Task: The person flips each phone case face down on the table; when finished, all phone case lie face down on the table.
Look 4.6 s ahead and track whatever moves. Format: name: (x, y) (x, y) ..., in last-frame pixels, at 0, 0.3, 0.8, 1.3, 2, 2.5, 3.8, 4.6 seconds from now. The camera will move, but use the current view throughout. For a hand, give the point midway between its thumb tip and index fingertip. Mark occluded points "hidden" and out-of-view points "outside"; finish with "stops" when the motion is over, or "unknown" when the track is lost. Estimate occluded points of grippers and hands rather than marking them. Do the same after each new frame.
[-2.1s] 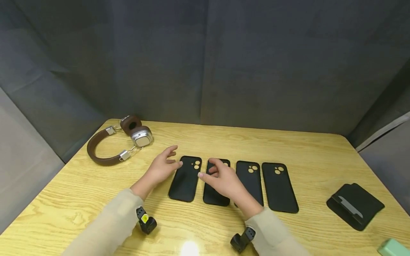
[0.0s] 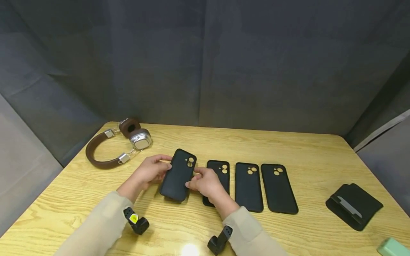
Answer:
left hand: (179, 162) (177, 158) (179, 157) (181, 163) (186, 165) (191, 165) (186, 167) (181, 166)
right hand: (197, 174) (193, 174) (188, 178) (185, 181) (187, 176) (185, 178) (189, 175) (192, 177)

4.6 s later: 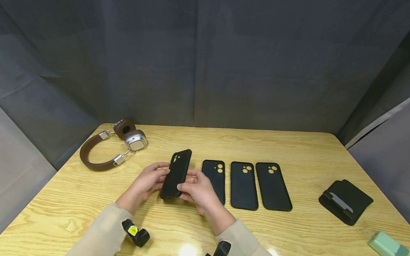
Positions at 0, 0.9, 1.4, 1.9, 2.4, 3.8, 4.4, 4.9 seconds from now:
black phone case: (176, 174) (171, 179) stops
left hand: (177, 166) (171, 170) (170, 173) (170, 174) (170, 175) (203, 170) (209, 176) (208, 175)
right hand: (188, 177) (185, 187) (184, 190) (184, 190) (185, 189) (226, 184) stops

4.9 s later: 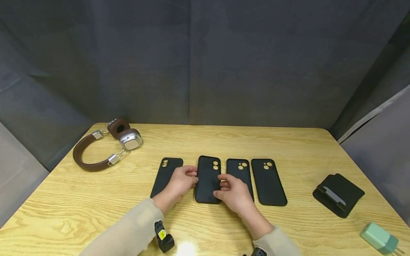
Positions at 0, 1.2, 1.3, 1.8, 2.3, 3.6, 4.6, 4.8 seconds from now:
black phone case: (208, 179) (199, 176) (199, 176) (202, 177) (203, 177) stops
left hand: (204, 172) (202, 167) (203, 167) (209, 166) (210, 166) (204, 167) (197, 169) (197, 172)
right hand: (221, 182) (209, 187) (208, 187) (206, 188) (211, 183) (213, 179) (219, 181) (220, 184)

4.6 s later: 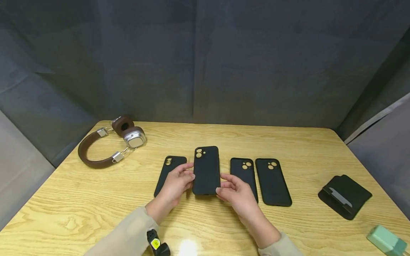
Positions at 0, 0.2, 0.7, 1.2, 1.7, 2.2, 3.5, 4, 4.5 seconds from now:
black phone case: (206, 170) (207, 173) (206, 177) stops
left hand: (200, 168) (201, 171) (202, 175) (202, 177) (203, 178) (203, 175) (233, 175) (238, 175) (239, 175)
right hand: (223, 180) (223, 184) (221, 190) (220, 191) (221, 191) (221, 190) (260, 189) stops

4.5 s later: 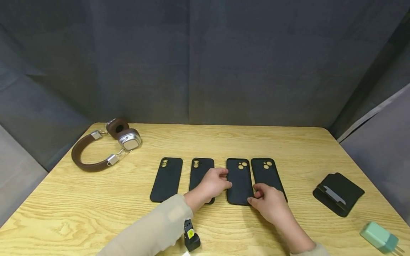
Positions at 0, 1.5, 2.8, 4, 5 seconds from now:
black phone case: (240, 181) (231, 181) (230, 178) (230, 181) (234, 179)
left hand: (235, 175) (226, 172) (233, 163) (235, 167) (241, 166)
right hand: (256, 191) (247, 192) (241, 191) (239, 182) (242, 186)

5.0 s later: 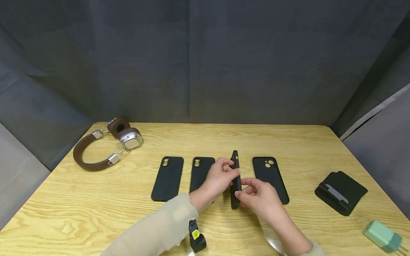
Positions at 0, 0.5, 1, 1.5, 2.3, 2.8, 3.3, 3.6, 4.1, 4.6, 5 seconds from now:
black phone case: (235, 178) (236, 176) (237, 168) (239, 171) (238, 177) stops
left hand: (242, 165) (235, 168) (233, 168) (232, 170) (233, 176) (233, 181) (233, 179) (239, 175) (254, 174) (264, 175) (265, 174)
right hand: (243, 185) (251, 179) (255, 175) (256, 184) (254, 190) (253, 192) (253, 191) (258, 185) (278, 178) (289, 182) (289, 183)

